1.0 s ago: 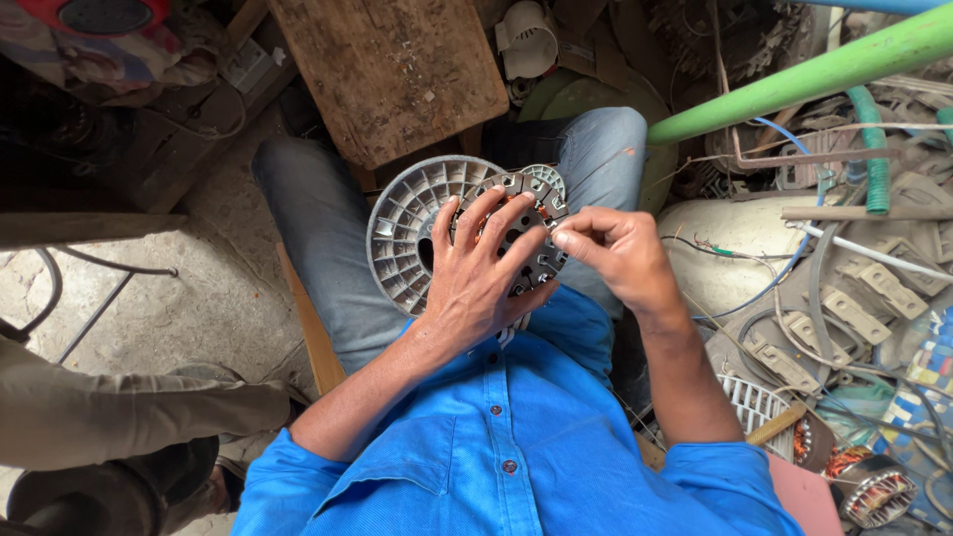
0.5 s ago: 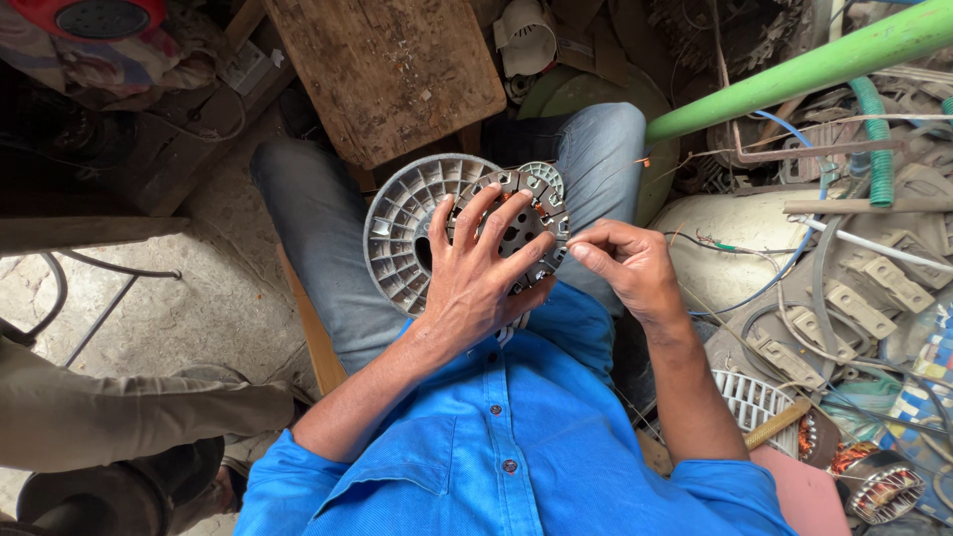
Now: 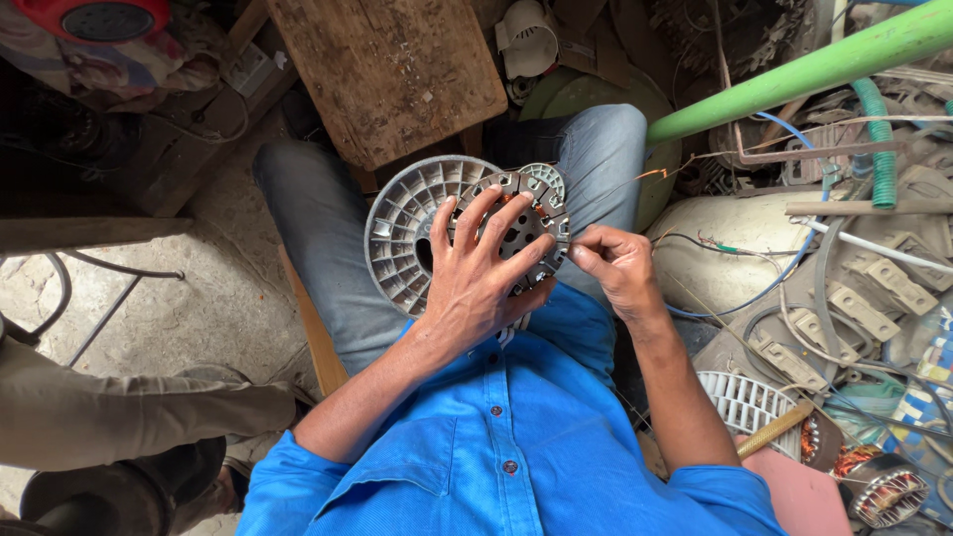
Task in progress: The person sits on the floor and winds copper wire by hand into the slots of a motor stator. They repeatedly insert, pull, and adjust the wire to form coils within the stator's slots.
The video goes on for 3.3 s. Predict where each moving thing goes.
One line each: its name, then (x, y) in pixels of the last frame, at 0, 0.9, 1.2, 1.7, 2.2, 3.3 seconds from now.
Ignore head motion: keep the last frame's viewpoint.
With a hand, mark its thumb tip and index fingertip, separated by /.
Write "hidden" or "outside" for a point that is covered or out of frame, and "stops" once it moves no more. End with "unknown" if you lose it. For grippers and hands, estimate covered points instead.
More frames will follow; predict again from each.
thin copper wire: (608, 194) (608, 156) (607, 166) (590, 185) (606, 192) (611, 173)
right hand: (576, 251)/(573, 250) (581, 206)/(570, 208) (581, 210)/(577, 208) (566, 248)/(560, 240) (583, 246)/(580, 241) (554, 222)/(542, 210)

